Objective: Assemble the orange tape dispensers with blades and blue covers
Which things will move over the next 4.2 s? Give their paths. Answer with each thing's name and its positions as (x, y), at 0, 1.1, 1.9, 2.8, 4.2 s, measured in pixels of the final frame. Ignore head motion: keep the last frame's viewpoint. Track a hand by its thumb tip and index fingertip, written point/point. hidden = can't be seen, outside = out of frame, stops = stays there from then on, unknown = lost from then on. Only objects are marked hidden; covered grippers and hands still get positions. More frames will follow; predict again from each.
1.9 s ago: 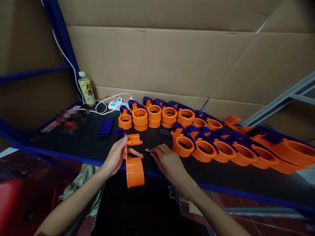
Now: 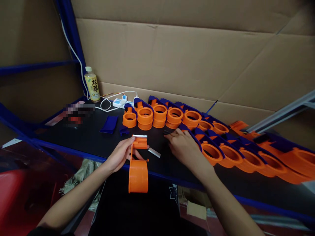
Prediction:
orange tape dispenser body: (138, 167) (142, 168) (134, 170) (126, 165) (128, 165)
serrated metal blade: (140, 136) (138, 137) (137, 137) (127, 131) (131, 132)
black plastic insert: hidden (141, 139) (136, 141) (128, 135) (133, 136)
small blue plastic clip: (124, 131) (124, 131) (124, 131) (124, 131) (142, 136)
left hand: (136, 135)/(145, 140) (139, 140)/(144, 140) (136, 140)/(139, 147) (123, 133)/(135, 147) (128, 134)/(139, 148)
right hand: (171, 140)/(165, 137) (147, 143)/(137, 141) (143, 147)/(136, 151) (132, 138)/(128, 136) (142, 143)/(142, 131)

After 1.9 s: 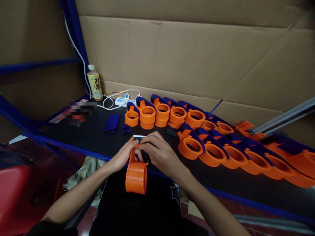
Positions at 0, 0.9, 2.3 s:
orange tape dispenser body: (136, 169) (128, 164) (130, 164)
serrated metal blade: (139, 136) (129, 130) (133, 131)
black plastic insert: (138, 140) (130, 134) (135, 134)
small blue plastic clip: (126, 129) (126, 129) (144, 135)
left hand: (139, 139)/(142, 146) (125, 131)/(137, 146) (130, 132)/(141, 147)
right hand: (145, 146)/(138, 149) (134, 137)/(130, 135) (144, 142)/(144, 130)

